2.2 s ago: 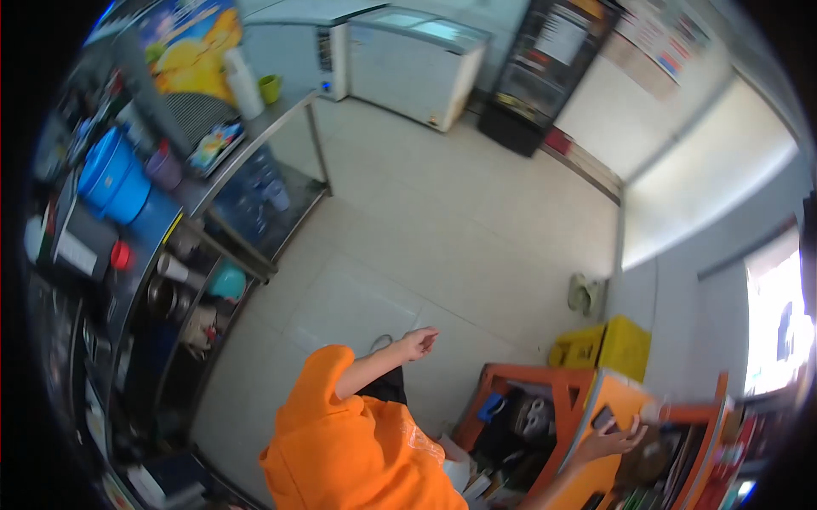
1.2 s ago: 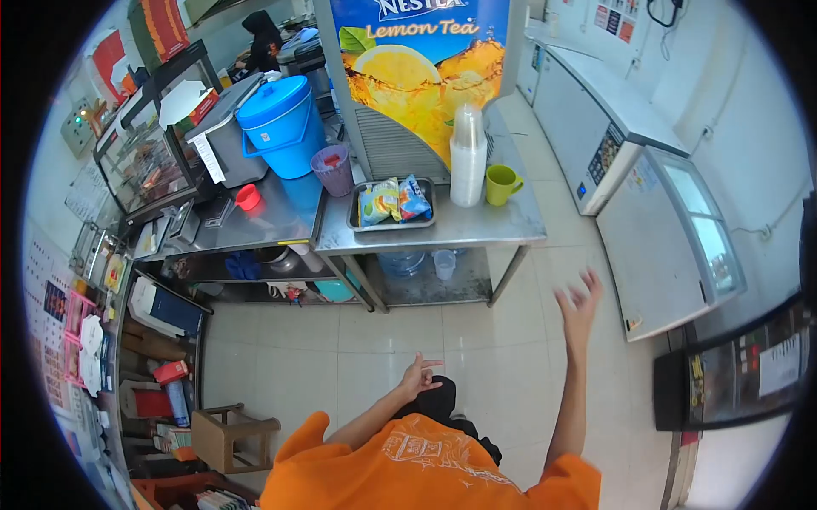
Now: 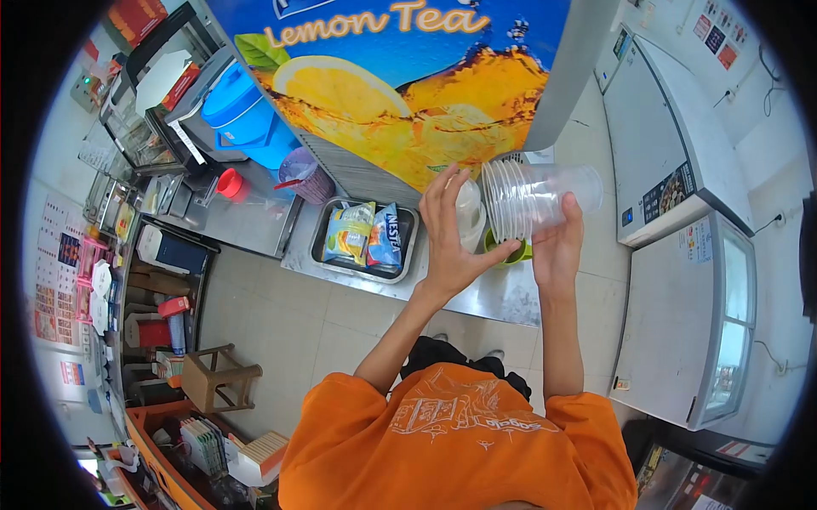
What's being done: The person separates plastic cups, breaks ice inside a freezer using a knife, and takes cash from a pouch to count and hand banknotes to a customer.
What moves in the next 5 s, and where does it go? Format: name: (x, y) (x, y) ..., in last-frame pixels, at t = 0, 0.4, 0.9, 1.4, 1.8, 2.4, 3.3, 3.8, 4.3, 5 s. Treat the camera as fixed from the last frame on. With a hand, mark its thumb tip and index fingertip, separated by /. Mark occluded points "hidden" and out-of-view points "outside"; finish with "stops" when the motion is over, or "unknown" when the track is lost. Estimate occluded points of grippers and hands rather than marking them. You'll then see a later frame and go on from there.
short stack of clear plastic cups: (549, 198) (625, 268) (680, 321) (613, 281) (606, 312) (648, 342) (706, 221) (716, 177) stops
few nested clear plastic cups: (511, 200) (626, 261) (663, 295) (562, 379) (482, 264) (496, 207) hidden hidden hidden hidden
sliding glass freezer lid: (737, 280) (737, 280) (737, 280) (737, 280) (737, 280) (737, 280) (737, 280) (737, 280) (727, 280) (729, 347)
left hand: (514, 245)/(465, 174) (606, 312)/(608, 214) (643, 340)/(647, 267) (530, 415)/(558, 379) (521, 331)/(511, 274) (528, 246)/(478, 231) (725, 231)/(720, 192) (730, 191)/(730, 166) (732, 189)/(733, 168) (741, 219)/(745, 210)
right hand: (574, 196)/(551, 180) (668, 273)/(649, 248) (714, 333)/(710, 314) (644, 287)/(623, 276) (639, 311)/(617, 300) (681, 342)/(670, 328) (729, 239)/(722, 239) (741, 222)/(744, 222) (738, 236)/(739, 233) (742, 290)/(744, 292)

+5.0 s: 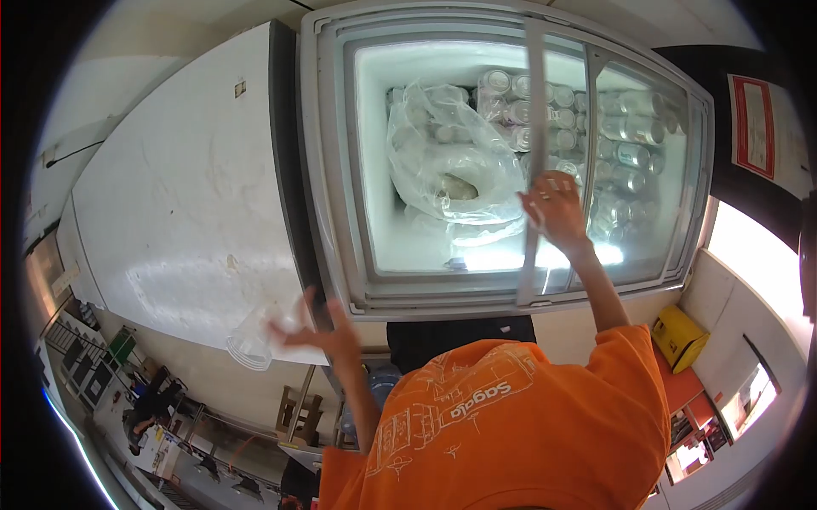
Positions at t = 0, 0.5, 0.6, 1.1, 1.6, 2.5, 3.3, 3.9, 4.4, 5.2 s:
sliding glass freezer lid: (613, 166) (634, 168) stops
large, nearly empty clear plastic bag: (453, 159) (448, 175) (447, 185) (458, 194) (309, 146) (177, 265) stops
metal ice scoop: (456, 187) (456, 187) (456, 187) (472, 214) hidden hidden hidden hidden hidden hidden
clear plastic bag of ice: hidden hidden hidden hidden (441, 291) (441, 291) (463, 207) (453, 226) (465, 234) (447, 259)
left hand: (327, 299)/(288, 300) (393, 232)/(388, 199) (394, 245)/(391, 212) (362, 288)/(360, 243) unknown
right hand: (524, 196)/(533, 198) (501, 160)/(505, 153) (500, 165)/(504, 160) (571, 230)/(566, 225) unknown

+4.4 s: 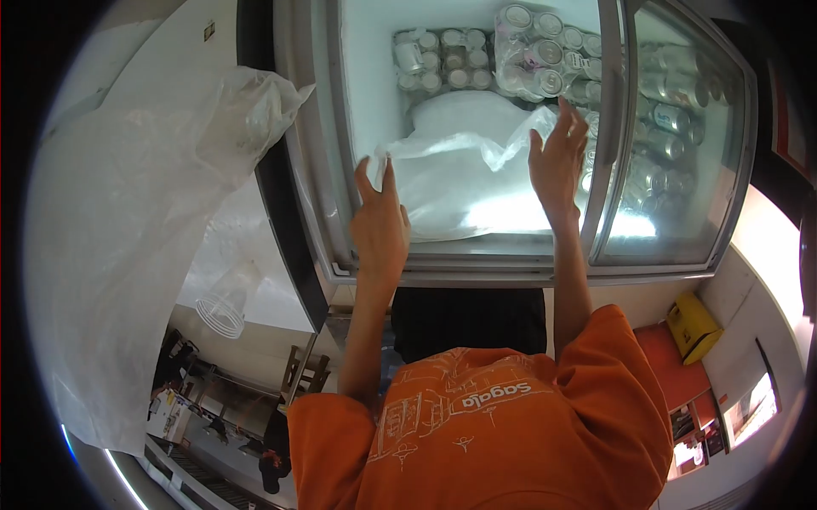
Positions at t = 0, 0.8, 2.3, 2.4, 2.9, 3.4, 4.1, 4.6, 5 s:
clear plastic bag of ice: (470, 178) (446, 210) hidden hidden hidden hidden hidden hidden hidden
large knife with white handle: hidden hidden hidden hidden hidden (470, 477) (470, 477) (470, 479) (500, 464)
left hand: (393, 210)/(386, 166) (376, 188)/(374, 194) (577, 381)/(580, 372) (588, 391)/(590, 383) (610, 374)/(610, 368) (563, 435)/(563, 431) (540, 440)/(541, 434) (533, 447)/(534, 440) (537, 448)/(537, 442)
right hand: (551, 120)/(558, 118) (510, 134)/(512, 131) (550, 461)/(551, 463) (553, 467)/(553, 468) (575, 468)/(575, 469) (531, 476)/(532, 476) (486, 480)/(482, 481) (480, 476)/(476, 476) (512, 462)/(508, 462)

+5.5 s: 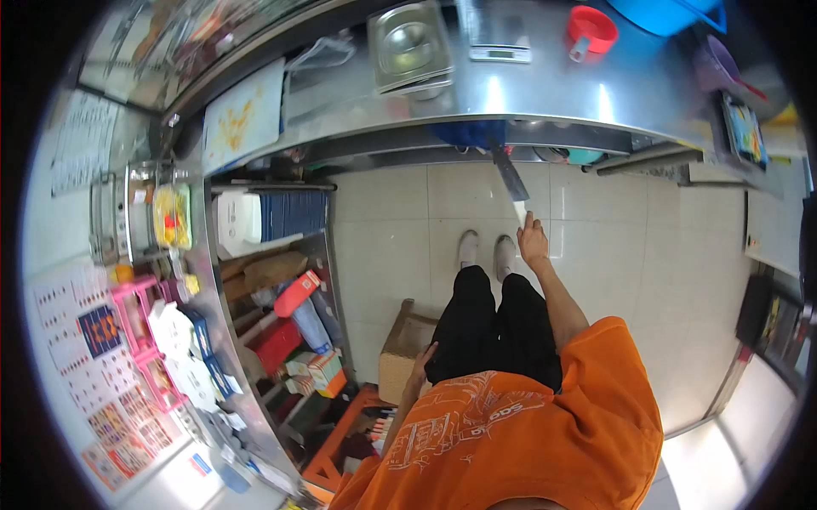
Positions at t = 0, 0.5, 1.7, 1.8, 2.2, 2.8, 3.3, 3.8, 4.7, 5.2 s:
large knife with white handle: (512, 182) (573, 260) (774, 291) (784, 288) (806, 285) hidden hidden hidden hidden hidden
left hand: (436, 348)/(436, 342) (458, 259)/(455, 259) (786, 239)/(784, 236) (793, 238)/(791, 236) (799, 240)/(797, 241) unknown
right hand: (520, 230)/(531, 212) (584, 307)/(577, 299) (763, 338)/(760, 332) (771, 341)/(770, 335) unknown

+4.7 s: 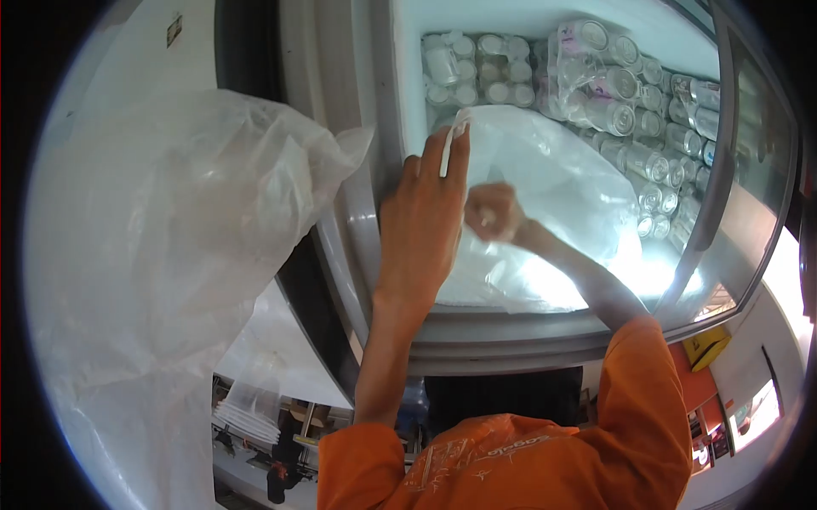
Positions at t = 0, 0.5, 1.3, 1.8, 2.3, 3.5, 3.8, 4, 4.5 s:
clear plastic bag of ice: (536, 210) (538, 232) (540, 227) (542, 232) (531, 230) (529, 228) (535, 232) (528, 230) (532, 244)
large knife with white handle: (486, 214) (489, 200) (498, 197) (498, 192) (553, 168) (477, 210) (478, 199) (465, 185) (501, 182)
left hand: (437, 191)/(466, 125) (442, 200)/(470, 157) (443, 194)/(473, 145) (444, 196)/(484, 144) (426, 196)/(480, 148) (423, 190)/(476, 143) (427, 190)/(485, 145) (418, 189)/(476, 143) (449, 215)/(467, 185)
right hand: (467, 207)/(484, 214) (461, 206)/(474, 209) (475, 198)/(485, 203) (459, 242)/(473, 243) (515, 151)/(515, 156) (452, 263)/(465, 262) (442, 253)/(450, 250) (426, 229)/(435, 226) (475, 170)/(470, 166)

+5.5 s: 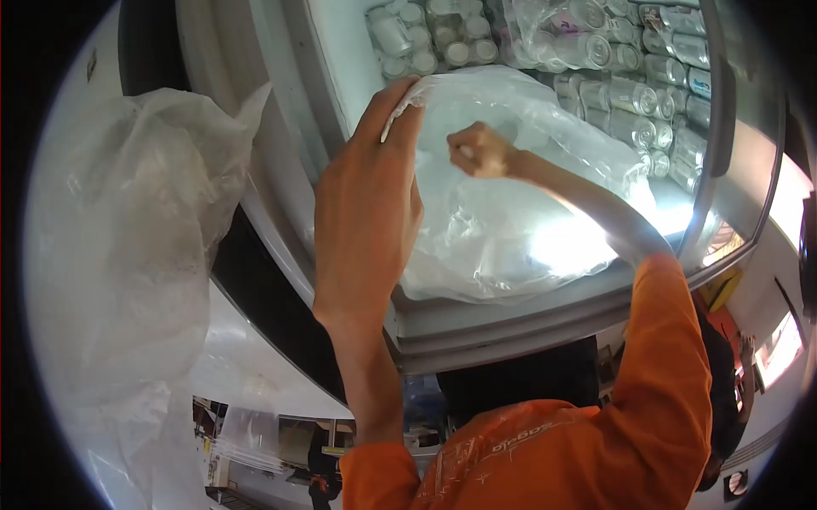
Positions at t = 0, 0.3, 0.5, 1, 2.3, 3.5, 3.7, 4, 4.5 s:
clear plastic bag of ice: (521, 189) (524, 191) (527, 190) (513, 191) (548, 222) (490, 216) (492, 211) (500, 210) (509, 216)
large knife with white handle: (475, 145) (489, 141) (487, 150) (493, 132) (478, 267) (496, 106) (489, 114) (491, 113) (450, 164)
left hand: (393, 160)/(414, 97) (403, 158)/(419, 99) (401, 154)/(420, 96) (402, 152)/(417, 102) (454, 146)/(475, 122) (406, 116)/(410, 103) (410, 102)/(404, 91) (414, 105)/(403, 90) (410, 120)/(395, 119)
right hand: (440, 166)/(448, 164) (469, 150)/(478, 151) (438, 201)/(449, 196) (446, 161)/(456, 157) (459, 262)/(472, 253) (498, 76)/(506, 96) (483, 81)/(498, 99) (473, 88)/(482, 103) (432, 217)/(439, 211)

